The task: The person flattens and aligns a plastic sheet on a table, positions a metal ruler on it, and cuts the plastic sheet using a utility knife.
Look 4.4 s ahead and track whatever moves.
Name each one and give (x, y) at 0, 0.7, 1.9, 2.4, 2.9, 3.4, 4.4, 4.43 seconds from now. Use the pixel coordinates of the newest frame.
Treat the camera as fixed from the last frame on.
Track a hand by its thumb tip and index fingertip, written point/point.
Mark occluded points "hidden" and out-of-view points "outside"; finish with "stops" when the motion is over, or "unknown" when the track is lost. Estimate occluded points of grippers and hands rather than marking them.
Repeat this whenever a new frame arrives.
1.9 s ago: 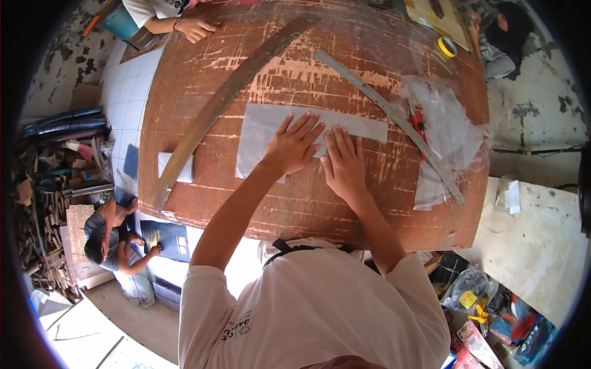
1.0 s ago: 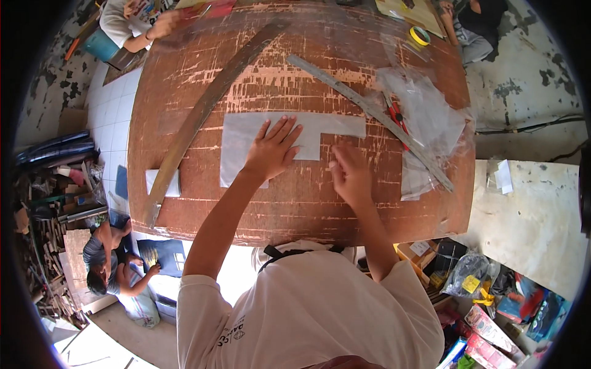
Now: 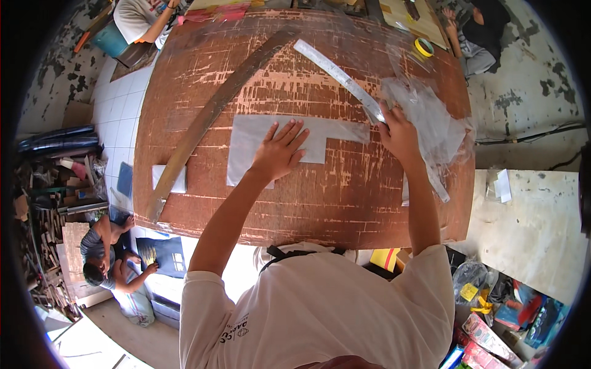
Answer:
straight metal ruler: (380, 114) (340, 145) (303, 160) (302, 157) (303, 156) (304, 156) (309, 153) (309, 154)
right hand: (381, 125)/(381, 104) (341, 141)/(332, 141) (309, 180)/(316, 156) (304, 176)/(316, 154) (309, 176)/(316, 154) (307, 174)/(316, 154) (315, 179)/(320, 157) (315, 179)/(320, 157)

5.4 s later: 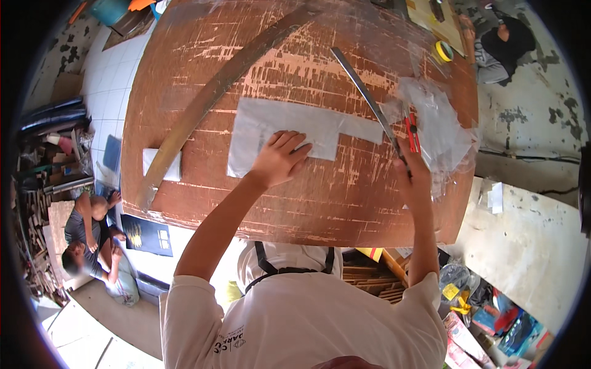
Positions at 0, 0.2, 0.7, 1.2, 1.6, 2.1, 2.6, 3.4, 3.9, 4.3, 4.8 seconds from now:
straight metal ruler: (392, 138) (401, 145) (421, 124) (419, 126) (419, 122) stops
left hand: (303, 158)/(309, 147) (301, 158)/(308, 147) (302, 157)/(306, 146) (300, 158)/(306, 147) (301, 159)/(306, 148) (300, 160)/(304, 153) (302, 160)/(308, 148) (300, 159)/(305, 148) (299, 157)/(304, 145) (314, 171)/(315, 159) (310, 166)/(312, 162)
right hand: (394, 162)/(399, 141) (404, 160)/(408, 142) (422, 131)/(427, 117) (420, 135)/(423, 120) (413, 138)/(413, 122) (314, 180)/(314, 150) (326, 171)/(321, 151) (341, 162)/(332, 151) (359, 146)/(354, 131) (357, 116)/(344, 98) (353, 110)/(341, 97)

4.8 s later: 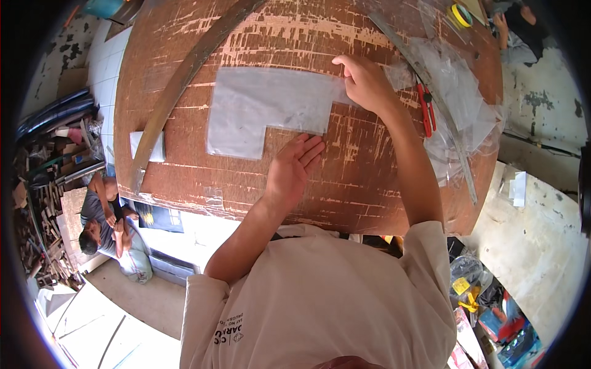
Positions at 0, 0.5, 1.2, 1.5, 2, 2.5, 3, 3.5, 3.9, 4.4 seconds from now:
left hand: (299, 140)/(305, 135) (284, 144)/(280, 129) (218, 108)/(213, 94) (219, 109)/(215, 96) (217, 116)/(215, 101) (218, 119)/(217, 101) (221, 123)/(221, 103) stops
right hand: (351, 75)/(336, 61) (357, 102)/(351, 86) (373, 121)/(382, 103) (372, 122)/(380, 105) (340, 128)/(336, 116) unknown

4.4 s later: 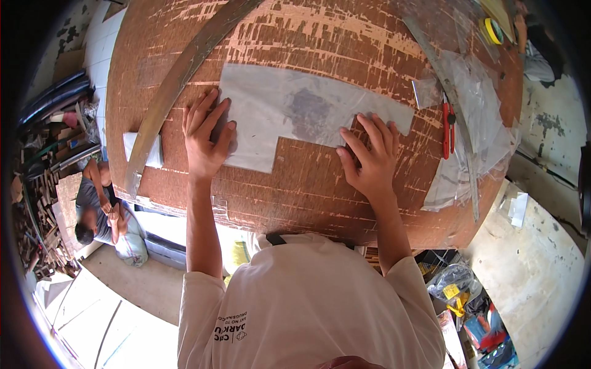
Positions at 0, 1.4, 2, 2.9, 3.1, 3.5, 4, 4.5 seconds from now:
left hand: (228, 124)/(227, 102) (230, 123)/(227, 100) (279, 165)/(291, 147) (281, 161)/(287, 139) (282, 160)/(288, 139) (283, 160)/(287, 139) (284, 159)/(288, 138) (264, 173)/(271, 146)
right hand: (341, 148)/(343, 132) (346, 146)/(344, 131) (346, 146)/(344, 129) (298, 60)/(288, 55) (299, 60)/(290, 56) (296, 71)/(290, 64) (297, 75)/(289, 64) (337, 95)/(332, 79)

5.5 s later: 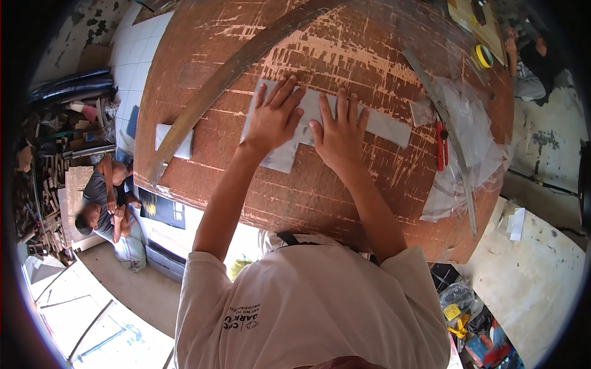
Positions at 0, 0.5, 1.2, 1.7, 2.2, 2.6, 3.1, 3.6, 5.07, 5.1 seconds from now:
left hand: (298, 111)/(303, 89) (259, 106)/(252, 92) (260, 110)/(251, 98) (262, 107)/(250, 96) (315, 108)/(318, 91) (308, 107)/(316, 89) (309, 107)/(317, 89) (309, 107)/(317, 89) (301, 102)/(310, 84) (296, 99)/(304, 81)
right hand: (312, 122)/(323, 95) (312, 121)/(323, 95) (312, 121)/(321, 95) (311, 122)/(321, 95) (315, 122)/(322, 96) (318, 122)/(325, 97) (354, 133)/(363, 108) (356, 154)/(359, 138) (320, 116)/(329, 92) (321, 116)/(330, 92)

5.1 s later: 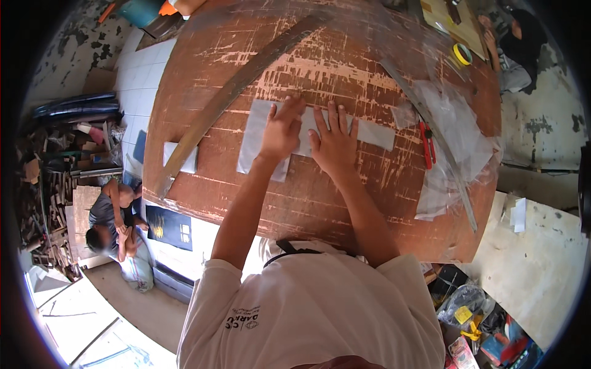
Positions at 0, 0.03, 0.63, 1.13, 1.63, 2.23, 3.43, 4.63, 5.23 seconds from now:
straight metal ruler: (438, 133) (438, 133) (438, 133) (438, 133) (438, 133) (438, 133) (446, 127) (360, 149) (341, 144)
left hand: (291, 118)/(298, 101) (286, 116)/(292, 99) (215, 190)/(212, 181) (209, 218)/(206, 207) (314, 123)/(315, 106) (309, 128)/(319, 107) (313, 124)/(321, 105) (300, 117)/(305, 96) (301, 113)/(305, 94)
right hand: (310, 129)/(316, 107) (310, 129)/(317, 107) (311, 130)/(318, 107) (314, 129)/(320, 106) (315, 129)/(320, 107) (316, 132)/(321, 112) (448, 140)/(449, 124) (361, 155)/(355, 139) (331, 133)/(319, 121)

